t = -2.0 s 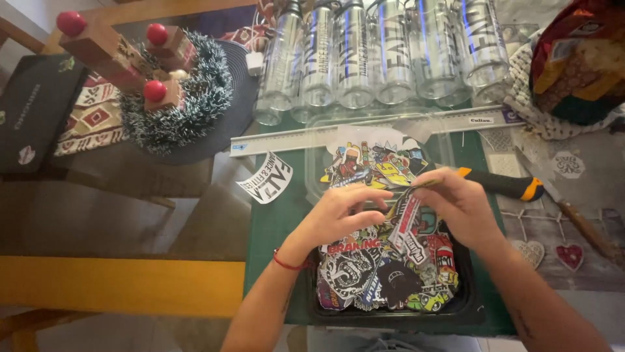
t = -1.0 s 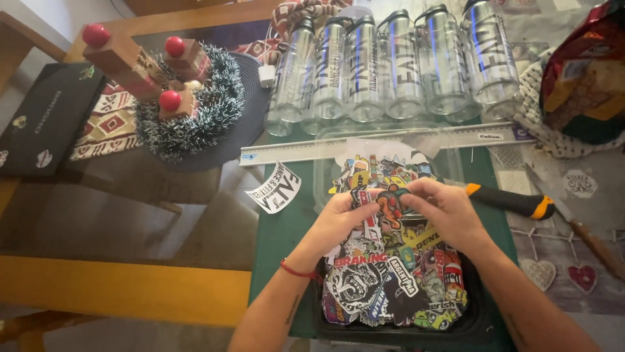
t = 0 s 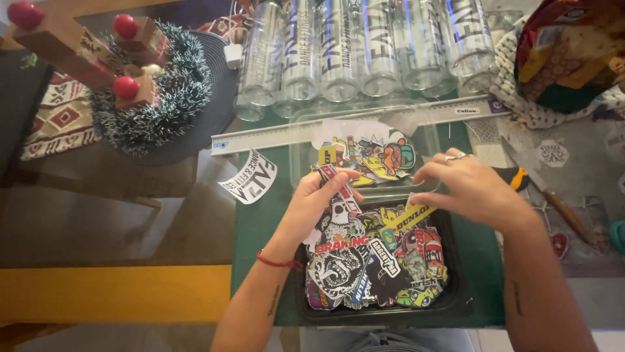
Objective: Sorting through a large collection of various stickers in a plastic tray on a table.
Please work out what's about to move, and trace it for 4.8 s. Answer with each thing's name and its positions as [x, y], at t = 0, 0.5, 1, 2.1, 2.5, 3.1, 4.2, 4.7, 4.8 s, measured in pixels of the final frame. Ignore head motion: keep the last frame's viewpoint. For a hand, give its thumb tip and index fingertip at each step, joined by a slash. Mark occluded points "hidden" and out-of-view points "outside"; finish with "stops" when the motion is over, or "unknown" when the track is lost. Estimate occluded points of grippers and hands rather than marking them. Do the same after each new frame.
red and white strip sticker: [340, 189] [340, 189] [340, 188] [343, 180] [345, 180] [340, 185] [352, 183] [398, 139] [397, 136]
black and white skull sticker: [340, 209] [339, 210] [339, 209] [342, 206] [343, 206] [342, 208] [342, 221] [344, 196] [349, 196]
yellow Dunlop sticker: [410, 216] [410, 216] [410, 216] [410, 216] [415, 216] [377, 160] stops
yellow Dunlop sticker: [328, 156] [328, 157] [326, 155] [331, 150] [334, 149] [326, 154] hidden [325, 169] [328, 170]
left hand: [345, 174]/[360, 177] [344, 175]/[360, 177] [343, 174]/[359, 175] [335, 169]/[354, 166] [339, 169]/[357, 165] [343, 179]/[356, 166] [362, 191]/[369, 182] [344, 185]/[356, 158] [350, 183]/[361, 157]
right hand: [413, 202]/[421, 188] [406, 201]/[417, 199] [427, 158]/[430, 136] [430, 180]/[432, 177] [431, 206]/[436, 200] [427, 156]/[431, 139] [367, 203]/[367, 197] [403, 158]/[408, 151] [387, 174]/[390, 170]

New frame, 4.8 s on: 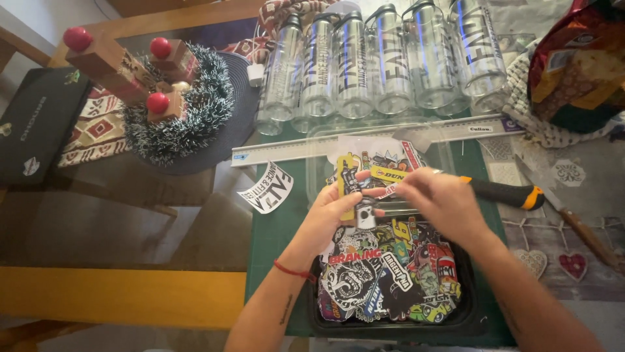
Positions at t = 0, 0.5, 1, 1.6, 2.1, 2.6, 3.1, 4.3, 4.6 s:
black and white skull sticker: [362, 208] [384, 193] [393, 149] [393, 149] [393, 149] [393, 149] [393, 149] hidden hidden
yellow Dunlop sticker: [345, 182] [349, 187] [381, 205] [394, 158] [394, 158] [394, 158] [394, 158] hidden hidden
yellow number 46 sticker: [400, 230] [400, 230] [400, 230] [400, 230] [402, 230] [407, 164] stops
black cross-eyed face sticker: hidden hidden hidden [416, 233] [416, 233] [416, 233] [411, 235] [402, 177] [402, 177]
left hand: [363, 196]/[374, 172] [364, 189]/[372, 179] [371, 222]/[394, 216] [374, 205]/[384, 212] [370, 202]/[381, 202] [366, 199]/[379, 198] [366, 198]/[379, 203] [364, 193]/[377, 197] [365, 194]/[378, 197]
right hand: [400, 189]/[402, 185] [395, 201]/[397, 201] [391, 209]/[386, 198] [412, 197]/[410, 185] [399, 221]/[400, 216] [437, 162]/[443, 135] [406, 226]/[397, 226] [406, 226]/[411, 226] [422, 187]/[420, 187]

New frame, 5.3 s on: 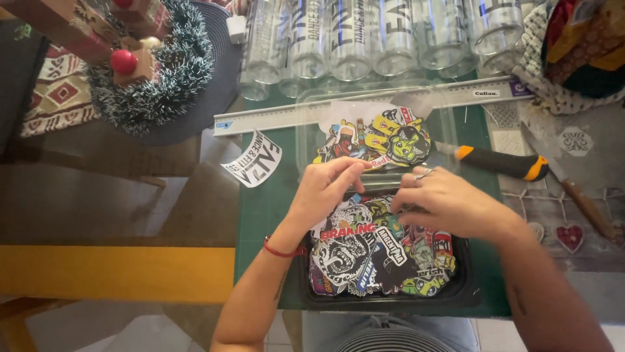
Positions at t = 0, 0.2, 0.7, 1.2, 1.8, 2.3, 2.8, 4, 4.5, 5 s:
teal Motorex sticker: hidden hidden [390, 167] [407, 154] stops
red Braking sticker: [348, 231] [348, 231] [348, 231] [348, 231] [342, 232] [350, 208] hidden [373, 135] stops
tiny blue sticker: hidden hidden hidden hidden hidden [357, 176] [336, 144] hidden [314, 121] hidden
left hand: [359, 166]/[373, 169] [360, 166]/[373, 169] [359, 169]/[371, 166] [355, 162]/[366, 162] [352, 161]/[364, 158] [349, 187]/[351, 181] [330, 155]/[332, 149] [357, 164]/[360, 156] [312, 134]/[312, 128] [330, 127]/[328, 113]
right hand: [396, 221]/[399, 215] [393, 220]/[402, 217] [417, 152]/[417, 148] [390, 203]/[387, 190] [365, 230]/[372, 218] [377, 207]/[376, 199] [388, 190]/[379, 192] [384, 194]/[384, 194] [415, 152]/[424, 128] [400, 176]/[395, 162]

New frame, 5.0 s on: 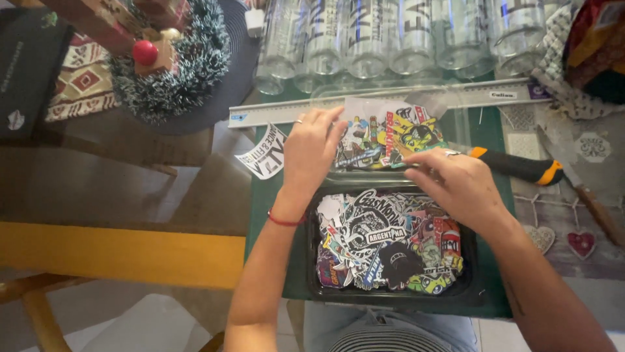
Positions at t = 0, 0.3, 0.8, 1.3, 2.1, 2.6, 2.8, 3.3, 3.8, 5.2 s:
Gas Monkey sticker: [373, 219] [373, 219] [375, 197] [404, 167] [352, 130] stops
white cartoon figure sticker: hidden hidden hidden hidden hidden [380, 185] [385, 181] [387, 180] [380, 168] [377, 165]
left hand: [344, 123]/[342, 110] [362, 154]/[364, 147] [381, 187]/[379, 173] [375, 201]/[355, 203] [358, 207]/[371, 195] [375, 185]/[382, 167] [378, 189]/[382, 168] [374, 179]/[387, 164] [368, 163]/[374, 150] [360, 160]/[370, 153]
right hand: [411, 175]/[407, 161] [382, 206]/[390, 193] [401, 183]/[399, 177] [434, 160]/[434, 159] [384, 152]/[377, 136] [385, 191]/[383, 184] [397, 178]/[394, 178] [416, 166]/[391, 152] [413, 167]/[398, 169] [522, 126]/[510, 99]

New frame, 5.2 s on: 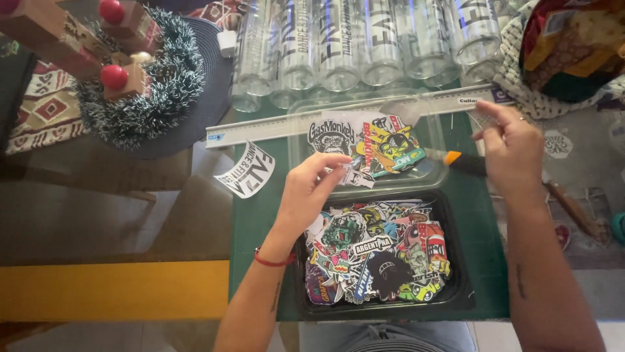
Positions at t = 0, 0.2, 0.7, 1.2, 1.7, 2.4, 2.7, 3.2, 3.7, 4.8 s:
Argentina sticker: [372, 245] [372, 245] [372, 245] [372, 245] [372, 245] [372, 245] [372, 245] [372, 245] [372, 245] [378, 189]
white cartoon figure sticker: [357, 175] [357, 175] [364, 177] [372, 137] [372, 137] [372, 137] [367, 140] [366, 137] stops
left hand: [341, 171]/[349, 164] [344, 170]/[348, 157] [352, 174]/[356, 159] [348, 174]/[351, 162] [350, 176]/[354, 164] [352, 178]/[353, 168] [344, 172]/[345, 165] [343, 172]/[343, 165] [341, 170]/[341, 165] [363, 193]/[362, 178]
right hand: [491, 128]/[478, 103] [476, 123]/[467, 105] [391, 189]/[371, 182] [392, 220]/[398, 212] [391, 213]/[391, 205] [402, 152]/[395, 141] [379, 148]/[372, 133] [380, 122]/[377, 121] [369, 178]/[368, 174] [385, 198]/[389, 197]

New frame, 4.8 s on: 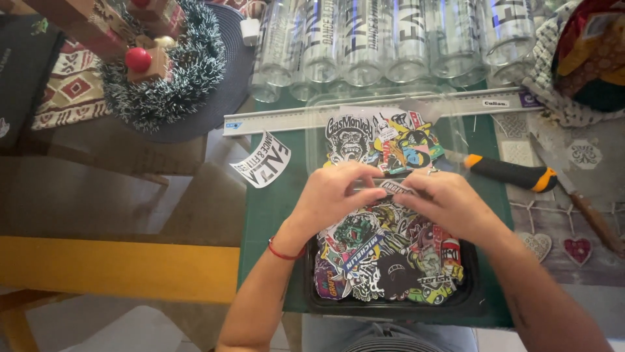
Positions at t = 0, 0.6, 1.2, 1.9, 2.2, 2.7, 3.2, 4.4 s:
Argentina sticker: [395, 189] [398, 175] [401, 161] [401, 161] [401, 161] hidden hidden hidden
blue Michelin sticker: [364, 251] [364, 251] [363, 250] [391, 182] [405, 157] [392, 153] hidden hidden
round green monster sticker: [355, 231] [355, 231] [355, 231] [370, 187] [369, 176] [377, 180] [389, 149] [389, 149]
white sticker with black logo: hidden hidden hidden [350, 231] [350, 231] [350, 231] [350, 231] [423, 153]
left hand: [381, 191]/[381, 176] [362, 168]/[363, 164] [364, 170]/[368, 166] [382, 198]/[373, 179] [364, 181]/[361, 169] [373, 185]/[374, 141] [333, 210]/[335, 190] [355, 186]/[351, 190]
right hand: [401, 198]/[405, 197] [408, 169]/[414, 162] [380, 241]/[387, 218] [412, 190]/[409, 182] [423, 174]/[421, 164] [402, 183]/[387, 178] [396, 193]/[388, 181] [437, 149]/[437, 148]

